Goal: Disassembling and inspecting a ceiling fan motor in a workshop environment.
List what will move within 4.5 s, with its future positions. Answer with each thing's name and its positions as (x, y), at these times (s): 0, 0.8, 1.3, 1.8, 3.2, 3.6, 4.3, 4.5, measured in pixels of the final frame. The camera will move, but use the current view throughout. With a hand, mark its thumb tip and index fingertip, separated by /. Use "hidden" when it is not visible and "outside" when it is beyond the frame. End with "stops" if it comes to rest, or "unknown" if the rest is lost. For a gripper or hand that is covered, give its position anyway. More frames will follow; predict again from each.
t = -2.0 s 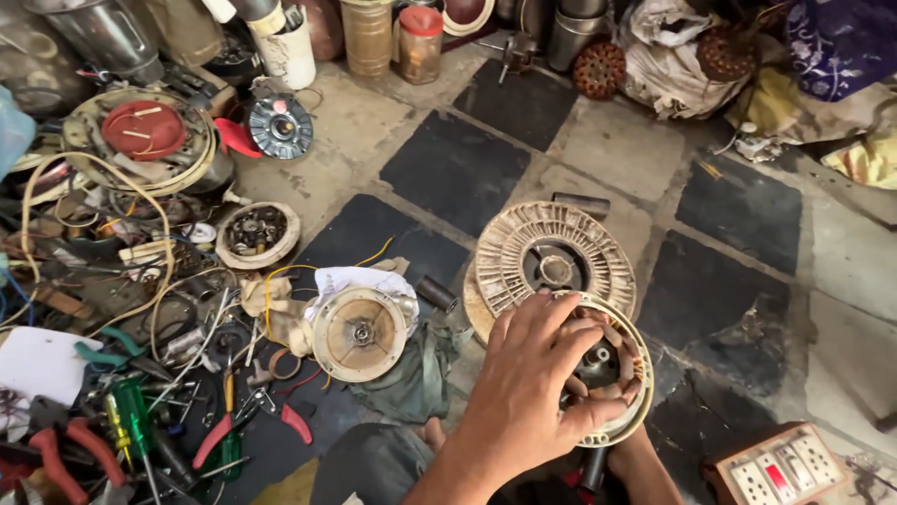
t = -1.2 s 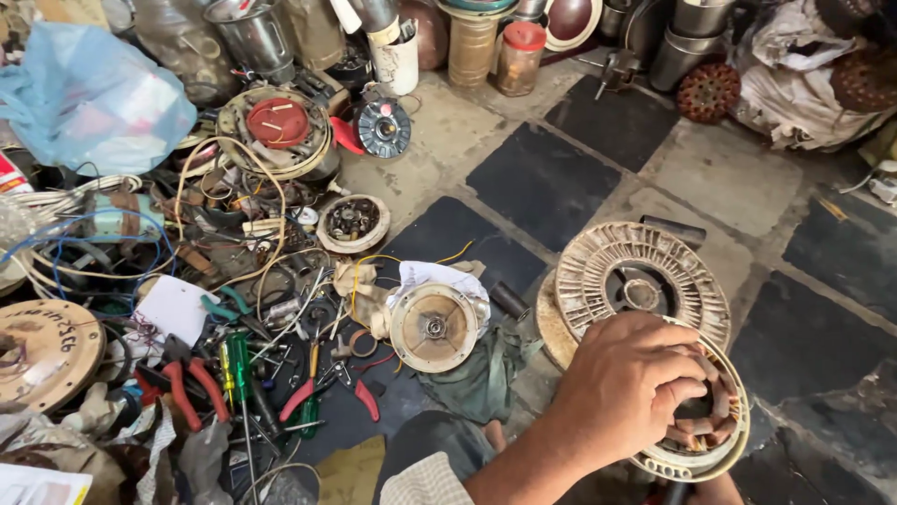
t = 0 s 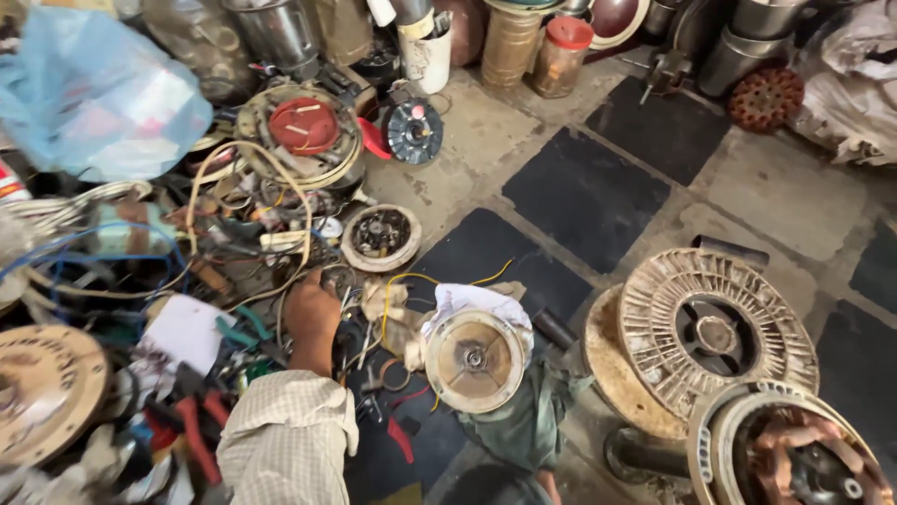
cream fan motor housing: (785, 460) (743, 467) (701, 441) (717, 443) (725, 442) stops
copper-wound stator with shaft: (813, 467) (755, 469) (711, 436) (722, 439) (736, 443) stops
short dark metal socket tube: hidden outside outside outside outside (885, 484) (877, 485) (874, 485)
left hand: (332, 285)/(317, 271) outside outside outside/(871, 419) outside/(876, 427) outside/(863, 421) outside/(866, 425) outside/(863, 422)

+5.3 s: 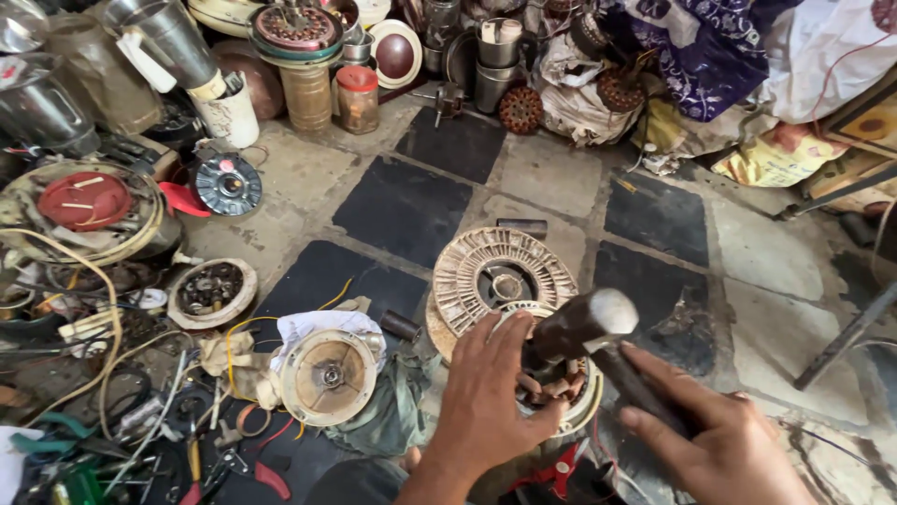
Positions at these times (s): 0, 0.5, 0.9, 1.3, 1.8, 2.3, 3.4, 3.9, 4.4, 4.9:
cream fan motor housing: (538, 373) (546, 367) (546, 370) (547, 374) (547, 371) (563, 378) (527, 367) (681, 485) (529, 485) outside
copper-wound stator with shaft: (547, 376) (549, 363) (550, 366) (551, 369) (552, 368) (572, 374) (528, 358) (618, 377) (531, 495) outside
steel hammer: (600, 348) (636, 407) (578, 456) (589, 460) stops
short dark metal socket tube: (553, 351) (557, 352) (559, 356) (560, 360) (680, 382) hidden hidden hidden hidden hidden
left hand: (559, 403)/(527, 319) (582, 405)/(522, 335) (568, 412)/(519, 317) (555, 412)/(523, 323) (566, 411)/(529, 345) (579, 417)/(574, 328) (477, 347)/(483, 340) (589, 486)/(576, 403) unknown
right hand: (632, 422)/(643, 355) (625, 459)/(653, 428) (568, 467)/(590, 428) (593, 373)/(623, 328) (684, 364)/(679, 353) (508, 479)/(512, 447) (590, 357)/(580, 341) (767, 387)/(665, 370) (622, 453)/(568, 414) (492, 485)/(447, 440)

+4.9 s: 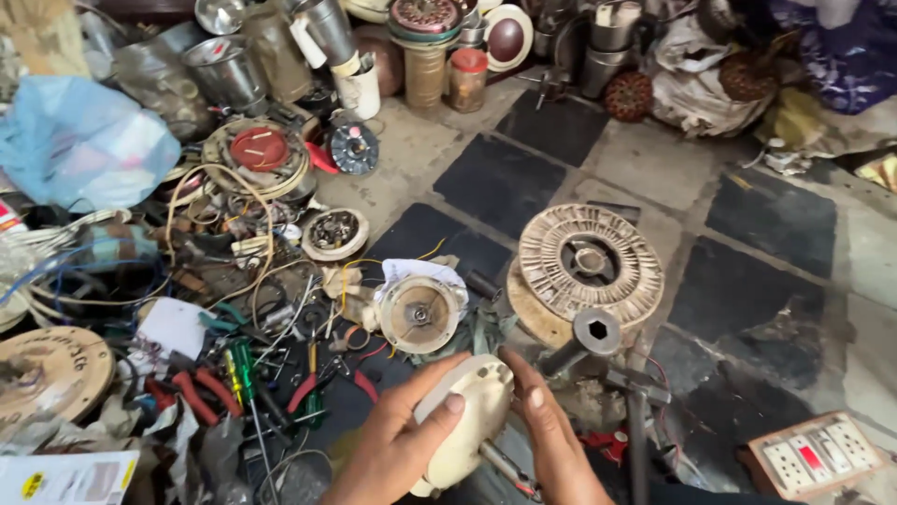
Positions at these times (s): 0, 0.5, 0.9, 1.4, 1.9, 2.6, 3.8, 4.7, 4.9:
cream fan motor housing: (465, 418) (462, 416) (463, 419) (506, 384) (630, 417) (649, 404) (508, 392) (490, 397) (489, 409)
copper-wound stator with shaft: (505, 467) (489, 463) (496, 460) (559, 395) (602, 415) (621, 400) (536, 401) (518, 413) (525, 423)
left hand: (459, 399)/(466, 359) (456, 398)/(463, 364) (457, 388)/(461, 359) (496, 387)/(485, 349) (583, 473)/(613, 373) (609, 419)/(607, 338) (454, 373)/(477, 350) (444, 381)/(466, 359) (457, 397)/(465, 371)
right hand: (542, 387)/(509, 359) (535, 395)/(512, 369) (527, 389)/(511, 363) (521, 435)/(543, 354) (706, 478)/(606, 408) (731, 434)/(636, 365) (575, 400)/(564, 358) (538, 370)/(526, 342) (537, 354)/(517, 335)

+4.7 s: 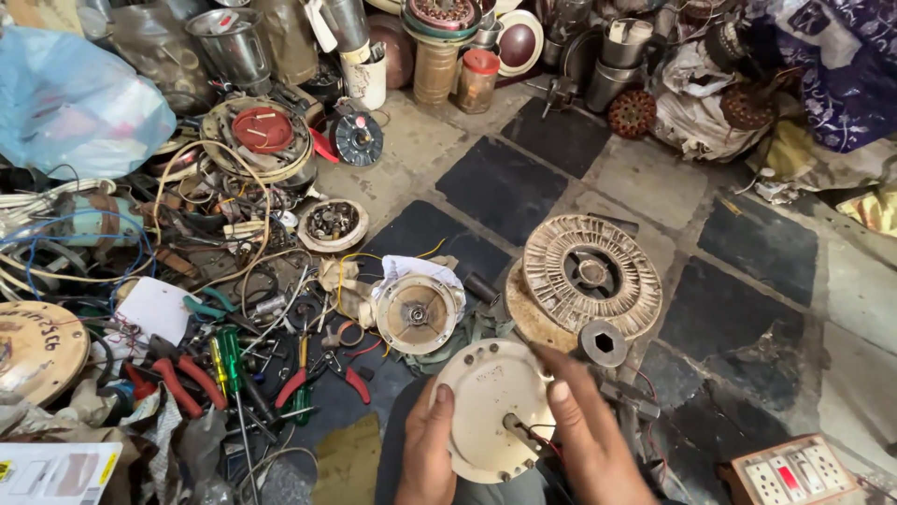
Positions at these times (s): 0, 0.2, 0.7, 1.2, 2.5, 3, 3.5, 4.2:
cream fan motor housing: (493, 410) (491, 422) (459, 421) (455, 423) (530, 466) (516, 470) (471, 442) (463, 436)
copper-wound stator with shaft: (521, 428) (527, 438) hidden hidden (494, 418) (473, 410) (430, 415) (426, 408)
left hand: (445, 389)/(467, 367) (456, 406)/(463, 379) (460, 417)/(447, 376) (454, 423)/(454, 380) (510, 466)/(502, 384) (481, 457)/(483, 372) (417, 426)/(441, 377) (405, 436)/(435, 375)
right hand: (550, 386)/(535, 355) (550, 369)/(524, 346) (497, 435)/(490, 373) (489, 433)/(489, 377) (586, 419)/(542, 390) (585, 427)/(542, 393) (519, 438)/(526, 387) (511, 472)/(520, 449)

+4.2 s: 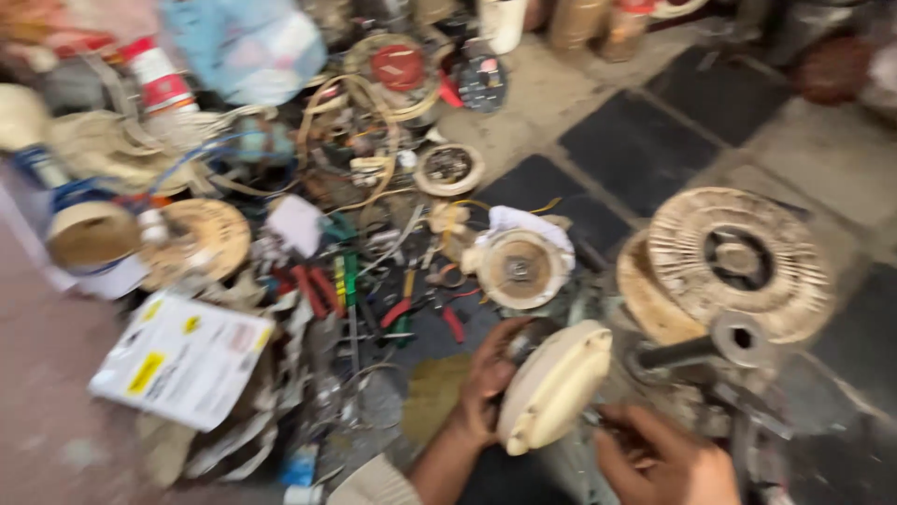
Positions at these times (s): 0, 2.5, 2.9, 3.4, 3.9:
cream fan motor housing: (555, 386) hidden (615, 415) (757, 464) (814, 411)
copper-wound stator with shaft: (521, 351) (552, 392) (484, 319) (574, 302) (583, 296)
left hand: (500, 369)/(534, 322) (554, 430)/(562, 356) (502, 355)/(494, 282) (562, 314)/(564, 258) (590, 290)/(571, 252)

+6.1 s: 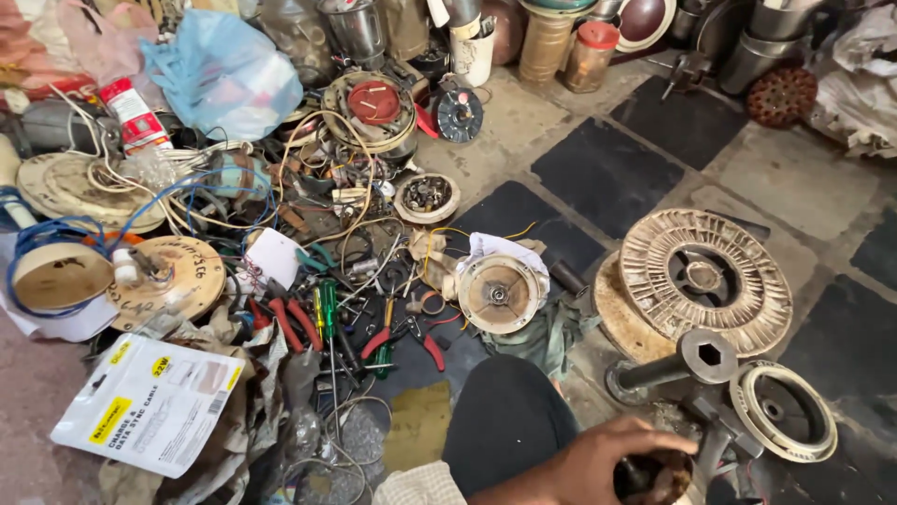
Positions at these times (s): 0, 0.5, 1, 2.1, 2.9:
copper-wound stator with shaft: (652, 474) (670, 483) (592, 333) (598, 338) (579, 324)
left hand: outside/(682, 455) outside/(700, 469) (541, 294)/(597, 297) (578, 313)/(599, 294) (517, 297)/(592, 296)

